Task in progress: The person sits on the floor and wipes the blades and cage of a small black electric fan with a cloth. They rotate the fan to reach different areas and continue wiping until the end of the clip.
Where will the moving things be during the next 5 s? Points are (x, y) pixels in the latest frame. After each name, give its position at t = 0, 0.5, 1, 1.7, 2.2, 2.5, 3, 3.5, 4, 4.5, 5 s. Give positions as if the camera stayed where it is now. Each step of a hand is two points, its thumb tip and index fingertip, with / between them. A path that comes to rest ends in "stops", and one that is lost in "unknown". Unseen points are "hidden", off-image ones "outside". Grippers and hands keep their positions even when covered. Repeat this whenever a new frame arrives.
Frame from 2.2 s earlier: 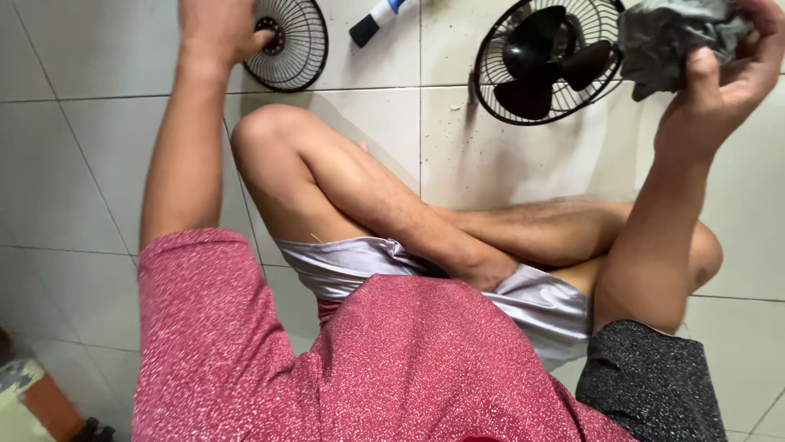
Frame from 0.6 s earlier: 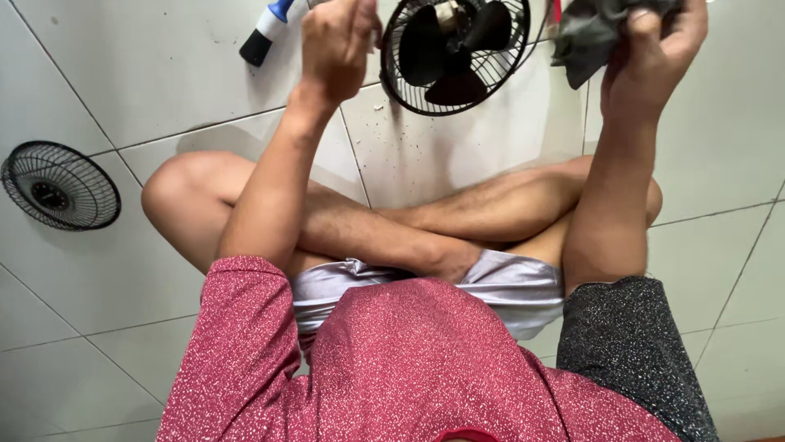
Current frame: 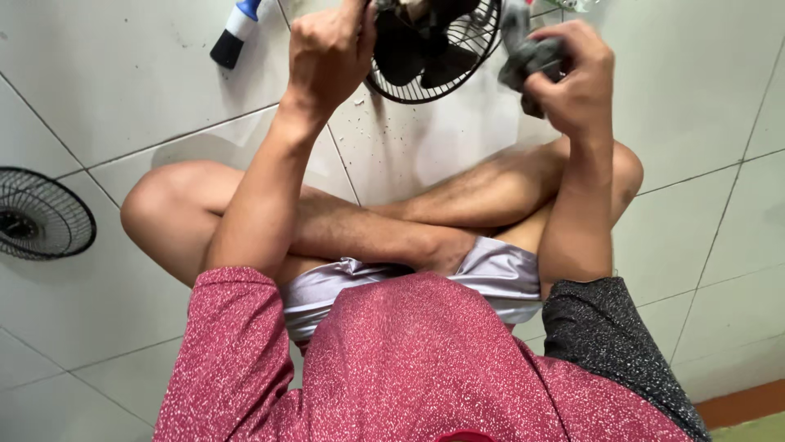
small black electric fan: (429, 34) (417, 22) (407, 13) (432, 17) (419, 20) (413, 16) (444, 50) (412, 46) (411, 49) (364, 30) (406, 53)
gray cleaning cloth: (530, 59) (493, 14) (420, 107) (466, 72) (485, 76) (499, 80) (549, 14) (517, 21) (512, 20) (453, 19) (450, 15)
left hand: (372, 7)/(365, 4) (362, 7)/outside (347, 9)/outside (365, 8)/outside (358, 9)/outside (343, 24)/outside (368, 50)/outside (338, 6)/outside outside/(345, 43) outside/(311, 35) (369, 27)/(377, 76)
right hand: (542, 70)/(544, 38) outside (439, 47)/(420, 47) (488, 20)/(471, 15) outside (542, 22)/(482, 37) (526, 10)/outside (486, 16)/outside (476, 15)/(503, 0) (479, 38)/(468, 26) (472, 32)/(464, 4)

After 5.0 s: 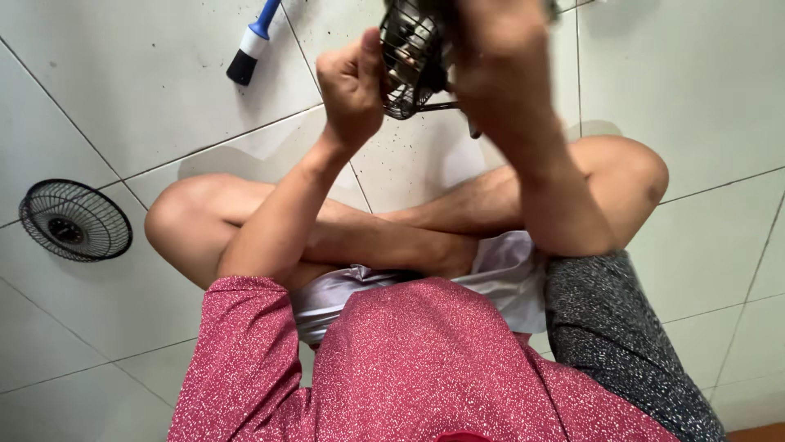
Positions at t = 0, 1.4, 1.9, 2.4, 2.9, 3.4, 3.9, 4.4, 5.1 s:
small black electric fan: (415, 55) (356, 34) (333, 23) (382, 42) (404, 55) (382, 43) (388, 43) (398, 29) (381, 21)
gray cleaning cloth: (444, 17) (406, 58) (420, 65) (551, 42) (466, 38) (475, 41) (478, 41) (365, 79) (370, 70)
left hand: (367, 35)/(382, 81) (294, 28)/(337, 55) (228, 9)/(272, 48) (282, 4)/(310, 43) (322, 18)/(341, 68) (296, 11)/(324, 51) (318, 26)/(351, 65) (312, 37)/(347, 78) (288, 33)/(335, 58)
right hand: (469, 32)/(457, 5) (416, 105)/(419, 53) (430, 104)/(420, 80) (568, 31)/outside (460, 29)/(460, 30) (483, 42)/(479, 18) (479, 76)/(515, 14) (393, 119)/(392, 93) (382, 109)/(372, 58)

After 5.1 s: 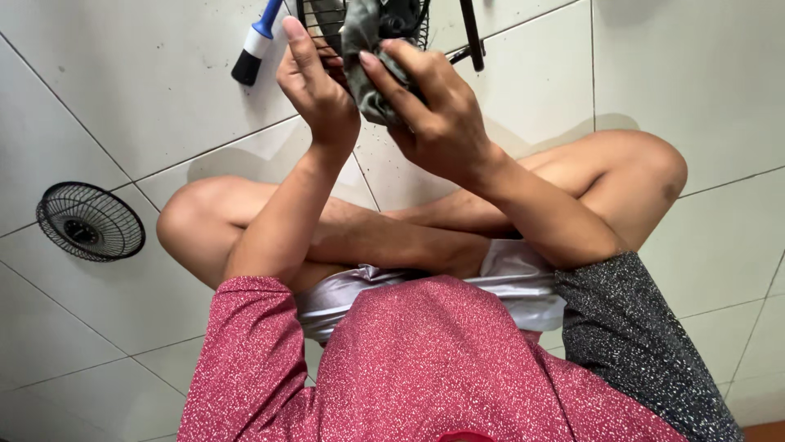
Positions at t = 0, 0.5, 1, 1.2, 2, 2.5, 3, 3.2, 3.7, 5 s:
small black electric fan: (383, 20) (351, 29) (360, 29) (351, 28) (350, 25) (362, 21) (357, 27) (375, 41) (350, 32) (336, 33)
gray cleaning cloth: (370, 71) (454, 103) (467, 30) (468, 37) (440, 80) (475, 36) (474, 54) (460, 102) (422, 73) (460, 48)
left hand: (288, 35)/(336, 58) (263, 29)/(308, 61) (279, 32)/(320, 65) (253, 21)/(296, 56) (246, 12)/(283, 57) (256, 17)/(302, 57) (254, 9)/(288, 49) (277, 2)/(295, 42) (249, 22)/(291, 60) (280, 54)/(318, 85)
right hand: (385, 109)/(372, 59) (454, 123)/(457, 85) (458, 27)/(467, 33) (450, 59)/(467, 24) (450, 52)/(440, 51) (471, 34)/(484, 11) (462, 72)/(477, 44) (482, 123)/(477, 96) (439, 53)/(425, 33) (441, 82)/(452, 52)

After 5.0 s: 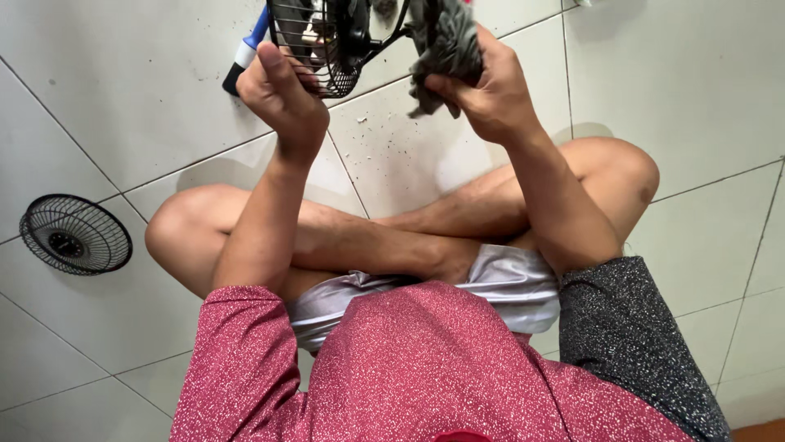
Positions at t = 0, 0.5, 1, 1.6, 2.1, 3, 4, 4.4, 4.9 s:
small black electric fan: (324, 34) (370, 40) (408, 65) (403, 68) (392, 60) (395, 54) (387, 66) (352, 34) (339, 27)
gray cleaning cloth: (444, 49) (504, 30) (530, 39) (524, 54) (426, 17) (510, 32) (438, 20) (385, 97) (366, 56)
left hand: (268, 53)/(307, 85) (353, 76)/(333, 102) (383, 103)/(352, 119) (383, 103)/(351, 120) (364, 73)/(341, 105) (362, 86)/(339, 116) (355, 78)/(337, 111) (280, 43)/(313, 82) (284, 48)/(322, 83)
right hand: (426, 82)/(437, 53) (482, 33)/(509, 3) outside outside (432, 20)/outside outside (429, 52)/(411, 22) (377, 150)/(351, 123) (374, 124)/(365, 65)

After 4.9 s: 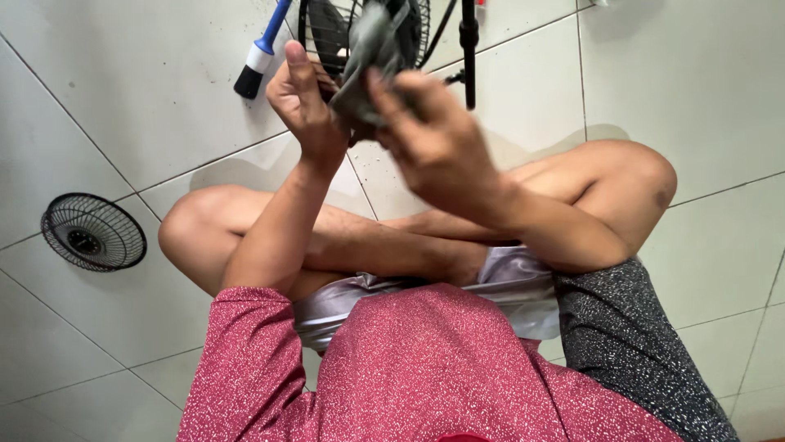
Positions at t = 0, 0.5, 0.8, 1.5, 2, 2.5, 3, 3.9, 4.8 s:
small black electric fan: (346, 32) (347, 40) (384, 62) (386, 63) (379, 56) (380, 54) (376, 47) (350, 52) (342, 43)
gray cleaning cloth: (373, 64) (557, 79) (443, 29) (470, 17) (429, 27) (468, 28) (557, 11) (407, 52) (465, 82)
left hand: (291, 54)/(329, 88) (242, 16)/(279, 59) (288, 28)/(321, 78) (297, 32)/(326, 80) (303, 41)/(330, 82) (300, 44)/(324, 87) (321, 47)/(343, 86) (297, 42)/(329, 80) (236, 26)/(275, 82)
right hand: (381, 131)/(373, 73) (590, 60)/(568, 47) (473, 45)/(466, 24) (492, 12)/(482, 19) (452, 52)/(436, 23) (485, 35)/(471, 22) (568, 5)/outside (381, 139)/(390, 134) (472, 79)/(450, 54)

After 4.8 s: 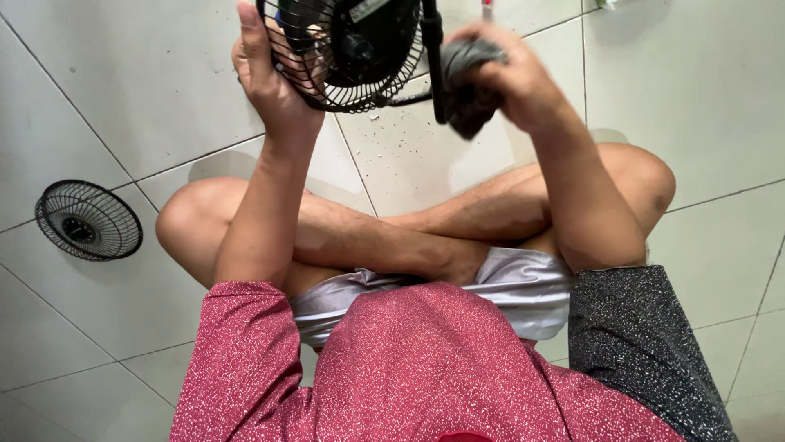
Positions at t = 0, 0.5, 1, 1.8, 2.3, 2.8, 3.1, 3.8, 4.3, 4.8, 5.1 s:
small black electric fan: (348, 34) (391, 71) (410, 37) (410, 29) (335, 10) (351, 20) (361, 23) (389, 29) (398, 33) (394, 35) (383, 38)
gray cleaning cloth: (471, 79) (435, 139) (484, 96) outside (539, 5) (558, 18) (570, 26) (437, 60) (457, 25) (451, 36) (449, 44)
left hand: (241, 14)/(279, 72) (285, 86)/(302, 109) (287, 11)/outside (306, 0)/outside (237, 7)/outside (253, 2)/outside (268, 7)/outside (312, 23)/outside (323, 27)/outside (313, 31)/outside (312, 38)/outside
right hand: (477, 76)/(457, 50) (410, 131)/(400, 117) (458, 44)/(459, 45) outside unknown

